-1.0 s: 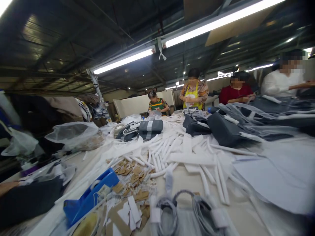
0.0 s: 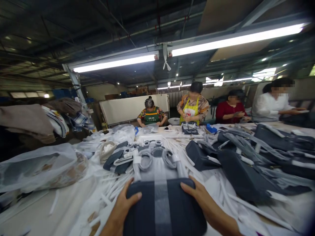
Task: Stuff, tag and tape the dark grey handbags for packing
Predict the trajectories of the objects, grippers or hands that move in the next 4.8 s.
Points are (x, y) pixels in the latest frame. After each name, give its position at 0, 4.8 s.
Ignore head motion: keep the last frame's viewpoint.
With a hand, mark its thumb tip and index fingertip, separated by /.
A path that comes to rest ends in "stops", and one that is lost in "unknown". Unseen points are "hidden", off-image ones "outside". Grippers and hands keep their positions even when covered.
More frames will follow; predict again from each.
dark grey handbag: (163, 206) (148, 147)
white foam strip: (161, 200) (148, 147)
dark grey handbag: (244, 178) outside
right hand: (186, 184)/(186, 176) outside

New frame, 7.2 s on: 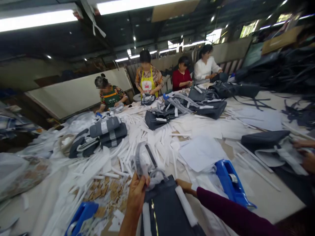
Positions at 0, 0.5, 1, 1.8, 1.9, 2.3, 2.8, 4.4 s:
dark grey handbag: (167, 211) (153, 172) (154, 200) (153, 208) (153, 205) (149, 192) (150, 182) (168, 212)

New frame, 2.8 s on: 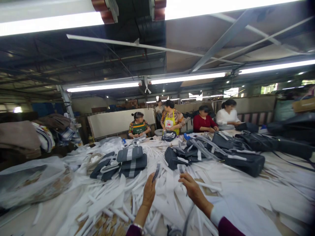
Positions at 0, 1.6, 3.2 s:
dark grey handbag: (173, 233) outside outside
left hand: (154, 181)/(154, 174) outside outside
right hand: (184, 184)/(178, 182) outside outside

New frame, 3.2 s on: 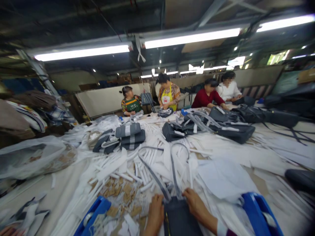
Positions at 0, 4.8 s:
dark grey handbag: (180, 220) outside
left hand: (161, 208)/(165, 198) outside
right hand: (190, 200)/(182, 196) (209, 228)/(198, 206)

